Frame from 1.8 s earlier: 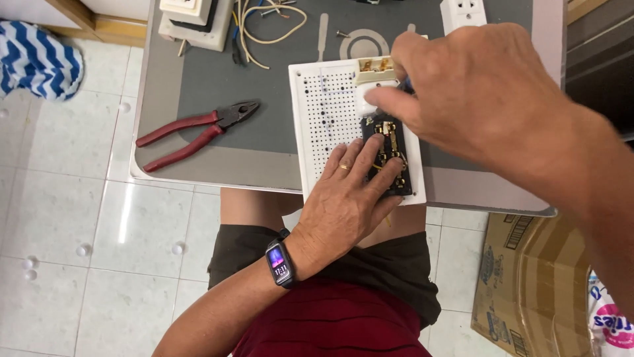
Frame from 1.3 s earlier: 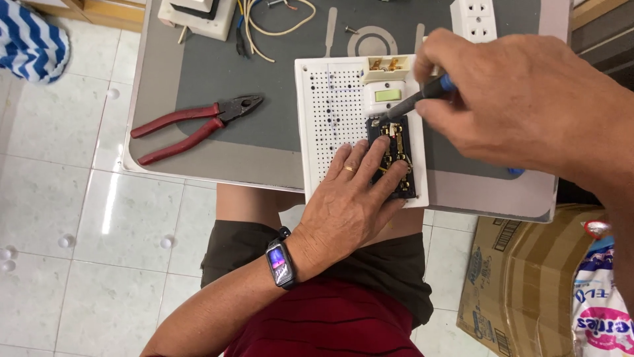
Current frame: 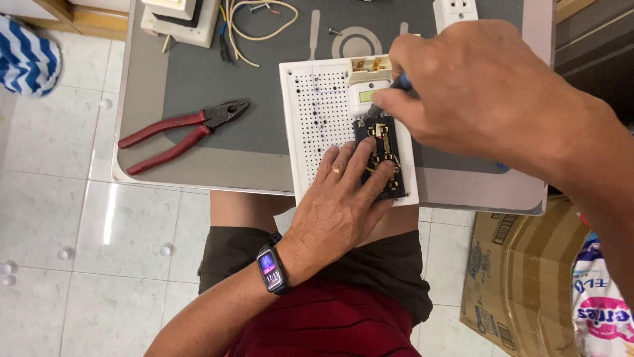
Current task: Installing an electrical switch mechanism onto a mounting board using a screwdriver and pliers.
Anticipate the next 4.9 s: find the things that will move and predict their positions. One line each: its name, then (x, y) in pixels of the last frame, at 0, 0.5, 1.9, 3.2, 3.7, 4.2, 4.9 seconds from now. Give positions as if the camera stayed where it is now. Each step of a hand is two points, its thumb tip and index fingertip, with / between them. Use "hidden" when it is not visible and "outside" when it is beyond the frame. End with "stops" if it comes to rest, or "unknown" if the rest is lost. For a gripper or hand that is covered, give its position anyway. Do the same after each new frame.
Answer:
small black screwdriver with blue cap: (390, 93) (382, 86) (413, 267) (413, 261) (414, 260) (415, 263) (414, 250)
white perforated mounting board: (348, 132) (348, 132) (335, 157) (338, 150) (339, 150) (339, 157) (356, 133)
black switch mechanism with brass contacts: (380, 158) (380, 158) (376, 201) (379, 192) (379, 191) (383, 193) (385, 164)
left hand: (391, 200)/(390, 165) (388, 200)/(396, 168) (384, 241)/(397, 231) (379, 238)/(387, 224) (381, 237)/(389, 222) (386, 236)/(391, 223) (385, 210)/(394, 186)
right hand: (378, 95)/(425, 78) (367, 99)/(399, 96) (394, 243)/(406, 269) (393, 239)/(395, 261) (393, 239)/(398, 263) (394, 240)/(398, 266) (406, 215)/(385, 222)

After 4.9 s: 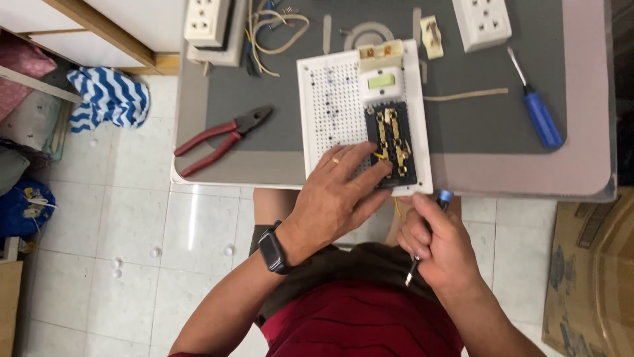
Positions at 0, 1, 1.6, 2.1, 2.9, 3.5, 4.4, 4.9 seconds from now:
small black screwdriver with blue cap: (429, 233) (495, 256) (492, 270) (487, 268) (612, 202) (498, 164) (419, 178) (435, 180)
small metal screw: (346, 32) hidden hidden hidden (414, 182) (413, 181) (409, 184) (409, 184)
left hand: (388, 190)/(391, 164) (381, 66)/(391, 88) (453, 206)/(449, 191) (435, 197)/(460, 185) (402, 196)/(409, 178) (400, 195)/(406, 177) (393, 190)/(396, 177) (387, 189)/(390, 178)
right hand: (419, 197)/(396, 205) (484, 231)/(458, 228) (479, 242)/(456, 242) (475, 239)/(453, 240) outside/(530, 199) (566, 148)/(447, 165) (424, 172)/(418, 160) (427, 195)/(472, 181)

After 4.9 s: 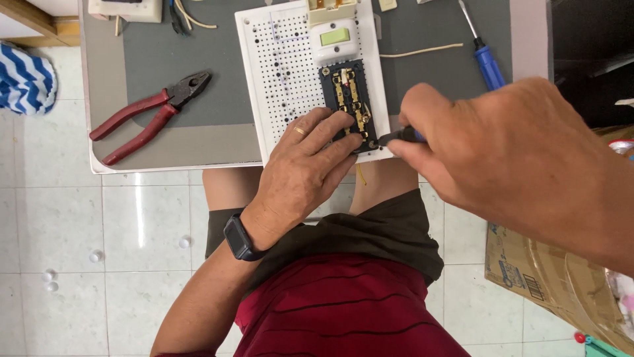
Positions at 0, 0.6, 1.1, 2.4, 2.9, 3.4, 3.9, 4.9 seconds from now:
small black screwdriver with blue cap: (404, 136) (392, 140) (379, 147) (389, 70) (355, 59) hidden hidden hidden
left hand: (354, 151)/(357, 139) (352, 163)/(324, 91) (366, 168)/(364, 108) (351, 167)/(352, 116) (343, 164)/(344, 118) (340, 166)/(343, 115) (339, 163)/(340, 116) (340, 165)/(339, 118)
right hand: (396, 154)/(442, 133) (394, 151)/(458, 145) (443, 139)/(458, 175) (389, 88)/(411, 64) (389, 49)/(389, 57) (381, 47)/(381, 58) (353, 33)/(372, 40) (350, 53)/(376, 39)

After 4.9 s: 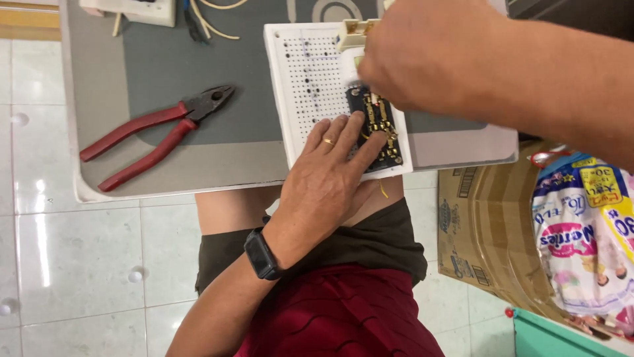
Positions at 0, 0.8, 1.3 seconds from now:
right hand: (385, 75)/(406, 65) (392, 81)/(406, 68) (399, 80)/(404, 91)

